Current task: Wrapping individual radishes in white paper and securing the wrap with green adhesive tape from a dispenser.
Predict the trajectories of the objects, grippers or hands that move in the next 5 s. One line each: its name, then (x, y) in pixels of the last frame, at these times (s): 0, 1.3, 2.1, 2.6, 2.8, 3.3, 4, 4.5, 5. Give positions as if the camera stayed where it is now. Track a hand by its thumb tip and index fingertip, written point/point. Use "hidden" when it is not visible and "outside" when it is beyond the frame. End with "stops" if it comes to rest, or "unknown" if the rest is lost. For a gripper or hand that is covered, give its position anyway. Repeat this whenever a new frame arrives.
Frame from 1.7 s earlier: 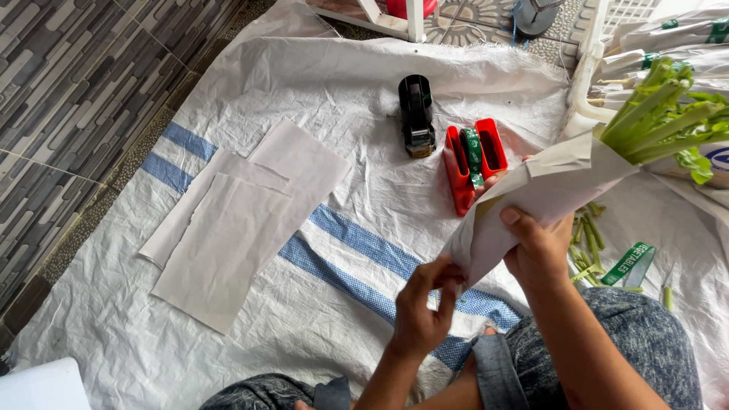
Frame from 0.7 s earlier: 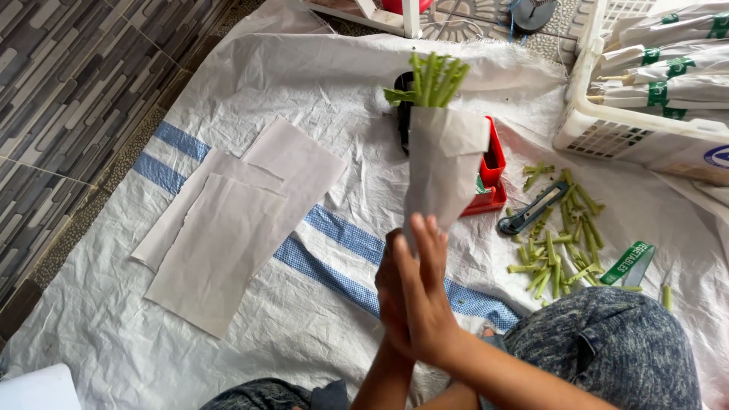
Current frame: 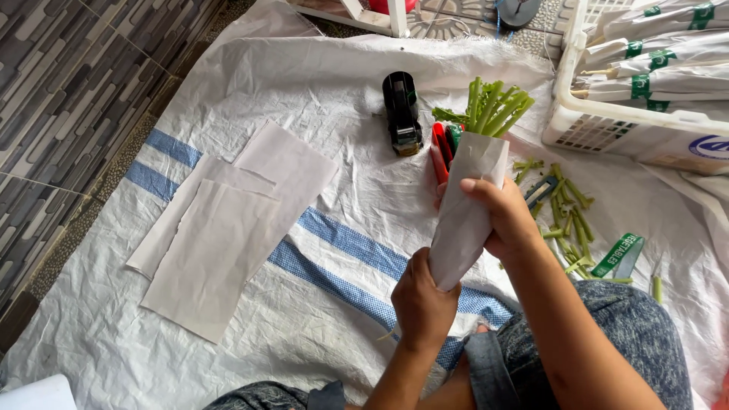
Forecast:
radish wrapped in white paper: (465, 222) (427, 252) (436, 276) (382, 308) (369, 271) (376, 259) (526, 179) (519, 199) (553, 248)
left hand: (455, 284)/(432, 253) (452, 297)/(445, 268) (370, 238)/(399, 222) (352, 249)/(365, 212) (343, 233)/(321, 195) (364, 237)/(322, 206) (506, 224)/(508, 218) (499, 219)/(504, 216) (490, 225)/(493, 237)
right hand: (472, 188)/(459, 174) (480, 269)/(406, 216) (455, 278)/(396, 274) (408, 299)/(372, 287) (395, 291)/(415, 222) (381, 284)/(390, 225) (507, 209)/(497, 180) (499, 204)/(498, 197) (556, 267)/(526, 244)

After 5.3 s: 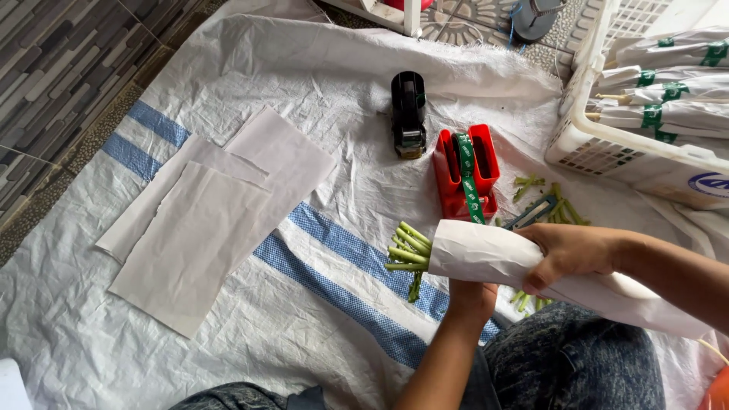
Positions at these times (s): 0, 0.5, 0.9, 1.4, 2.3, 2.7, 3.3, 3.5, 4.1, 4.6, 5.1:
radish wrapped in white paper: (544, 268) (654, 253) (633, 269) (543, 259) (533, 241) (530, 242) (534, 253) (545, 269) (565, 276) (569, 281) (557, 292)
strip of green printed tape: (474, 207) (471, 218) (466, 219) (469, 218) (470, 230) (470, 226) (471, 234) (474, 251) (482, 258) (481, 261) (464, 275)
left hand: (494, 251)/(497, 261) (480, 251)/(482, 246) (468, 253)/(466, 249) (471, 246)/(465, 245) (472, 264)/(459, 260) (464, 255)/(450, 254) (479, 267)/(472, 270) (492, 290)/(490, 309) (483, 213)/(482, 217) (473, 211)/(478, 214) (460, 234)/(461, 229)
right hand: (536, 292)/(509, 272) (662, 298)/(615, 238) (622, 294)/(577, 249) (517, 281)/(503, 245) (509, 270)/(501, 240) (512, 274)/(498, 247) (515, 283)/(499, 256) (530, 293)/(503, 263) (541, 310)/(514, 279) (542, 314)/(514, 282) (536, 320)/(512, 289)

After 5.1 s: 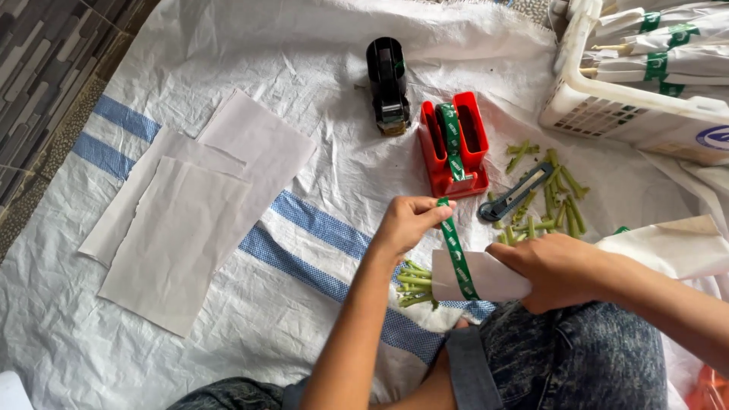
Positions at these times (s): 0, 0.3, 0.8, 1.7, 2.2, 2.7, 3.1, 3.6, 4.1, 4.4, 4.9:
radish wrapped in white paper: (552, 268) (531, 311) (537, 369) (527, 321) (476, 324) (440, 323) (412, 315) (363, 284) (415, 269) (428, 250) (481, 221)
strip of green printed tape: (457, 255) (437, 310) (441, 385) (451, 280) (408, 281) (388, 278) (381, 246) (369, 190) (446, 197) (469, 194) (541, 183)
left hand: (450, 214)/(452, 208) (436, 271)/(447, 238) (416, 352)/(439, 336) (417, 333)/(421, 345) (374, 333)/(387, 333) (347, 319)/(363, 326) (324, 287)/(345, 291) (399, 299)/(365, 250) (430, 315)/(423, 293) (439, 317)/(415, 278) (415, 280)/(392, 244)
right hand: (531, 297)/(506, 266) (508, 330)/(469, 289) outside/(467, 329) (508, 359)/(483, 277) (453, 357)/(438, 281) (431, 347)/(416, 294) (404, 316)/(394, 286) (422, 266)/(395, 231) (429, 264)/(402, 233) (439, 261)/(418, 220) (481, 237)/(477, 191)

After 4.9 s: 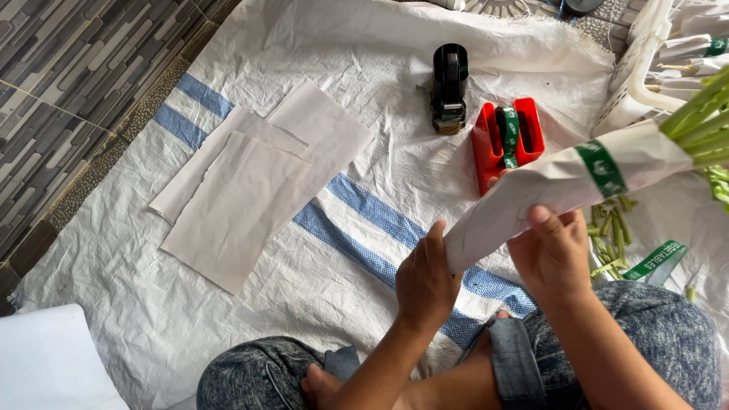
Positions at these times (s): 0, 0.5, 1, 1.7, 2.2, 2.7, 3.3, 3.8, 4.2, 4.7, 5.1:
radish wrapped in white paper: (535, 203) (536, 208) (558, 205) (522, 241) (531, 242) (567, 185) (558, 176) (556, 174) (556, 175) (549, 166) (549, 161)
strip of green printed tape: (600, 169) (605, 162) (621, 173) (623, 222) (624, 254) (676, 218) (635, 221) (630, 221) (627, 223) (617, 227) (614, 223)
left hand: (459, 260)/(443, 221) (478, 282)/(490, 222) (489, 270)/(476, 238) (448, 230)/(442, 229) (450, 215)/(448, 215) (411, 200)/(398, 185) (537, 209)/(536, 198) (523, 199)/(530, 189) (488, 171)/(495, 177) (500, 163)/(502, 165) (506, 166)/(506, 171)
right hand: (538, 214)/(537, 173) (556, 232)/(534, 169) (562, 239)/(549, 159) (491, 277)/(463, 215) (526, 269)/(495, 248) (569, 212)/(540, 185) (546, 186)/(539, 178) (545, 180)/(539, 175) (553, 181)/(540, 178) (561, 175)/(536, 172) (561, 165)/(539, 167)

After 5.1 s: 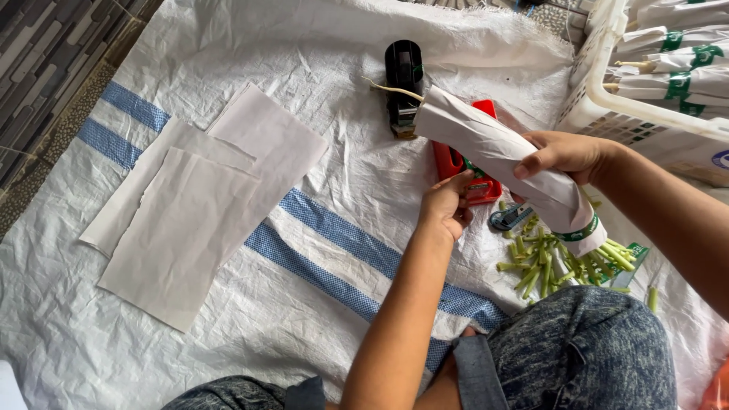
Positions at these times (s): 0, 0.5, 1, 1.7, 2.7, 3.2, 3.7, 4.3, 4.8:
radish wrapped in white paper: (513, 165) (522, 184) (543, 227) (638, 224) (540, 219) (539, 221) (538, 225) (541, 233) (554, 253)
strip of green printed tape: (581, 231) (615, 228) (649, 257) hidden (627, 257) (626, 262) (626, 265) (635, 271) (662, 284)
strip of green printed tape: (475, 172) (479, 195) (476, 176) (475, 201) (469, 197) (467, 198) (466, 194) (469, 206) (478, 227)
left hand: (468, 172)/(469, 176) (473, 198)/(487, 191) (485, 227)/(491, 225) (479, 232)/(479, 226) (467, 225)/(463, 220) (470, 232)/(462, 221) (472, 218)/(460, 196) (476, 228)/(482, 202) (467, 202)/(468, 214)
right hand: (525, 171)/(503, 170) (533, 197)/(511, 190) (560, 249)/(526, 239) (652, 256)/(612, 223) (539, 240)/(513, 221) (541, 238)/(514, 222) (539, 242)/(513, 225) (550, 251)/(517, 236) (567, 272)/(528, 254)

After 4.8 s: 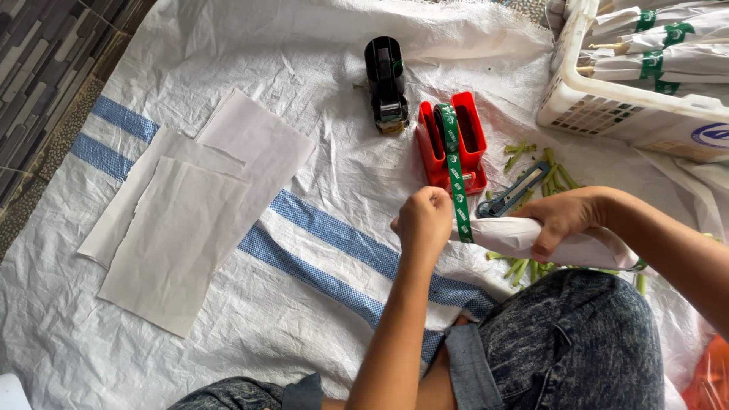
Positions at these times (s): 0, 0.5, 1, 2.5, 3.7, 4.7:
radish wrapped in white paper: (535, 240) (541, 244) (555, 266) (480, 307) (357, 251) (369, 254)
strip of green printed tape: (638, 264) (637, 256) (636, 247) (570, 295) (386, 194) (399, 233)
strip of green printed tape: (462, 219) (464, 224) (450, 257) (387, 297) hidden hidden
left hand: (448, 195)/(450, 206) (463, 185)/(468, 205) (451, 239)/(456, 213) (381, 320)/(388, 327) (350, 300)/(331, 280) (356, 313)/(350, 286)
right hand: (548, 257)/(512, 243) (547, 260)/(508, 245) (538, 292)/(512, 263) (475, 344)/(445, 287) (393, 221)/(382, 187) (377, 277)/(383, 231)

